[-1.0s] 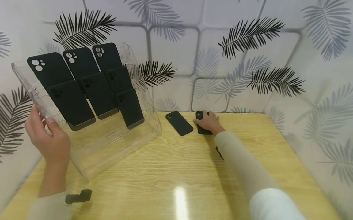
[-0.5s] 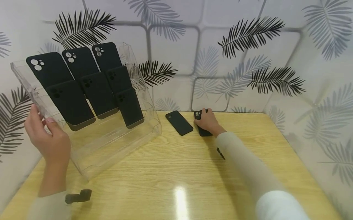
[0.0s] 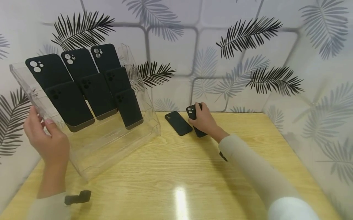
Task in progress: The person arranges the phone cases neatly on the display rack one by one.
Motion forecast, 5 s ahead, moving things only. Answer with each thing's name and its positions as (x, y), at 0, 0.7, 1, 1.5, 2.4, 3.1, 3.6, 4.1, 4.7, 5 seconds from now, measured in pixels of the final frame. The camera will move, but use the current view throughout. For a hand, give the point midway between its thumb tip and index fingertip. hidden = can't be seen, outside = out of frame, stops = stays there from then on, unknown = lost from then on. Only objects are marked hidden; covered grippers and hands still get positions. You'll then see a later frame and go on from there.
black phone case: (199, 120) (177, 118) (166, 118) (139, 118) (107, 109) (104, 113) (107, 117) stops
right hand: (192, 111) (173, 107) (162, 106) (137, 106) (109, 98) (105, 103) (107, 106) (115, 105) (152, 100) (164, 103)

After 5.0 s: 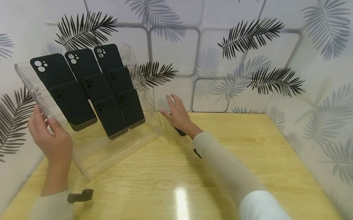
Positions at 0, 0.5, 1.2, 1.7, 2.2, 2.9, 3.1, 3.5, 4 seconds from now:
black phone case: (180, 124) (180, 124) (179, 124) (177, 125) (175, 123) (163, 121) (150, 124) (125, 127) (99, 125)
right hand: (166, 103) (171, 112) (172, 116) (170, 116) (168, 113) (159, 107) (146, 110) (122, 113) (99, 111)

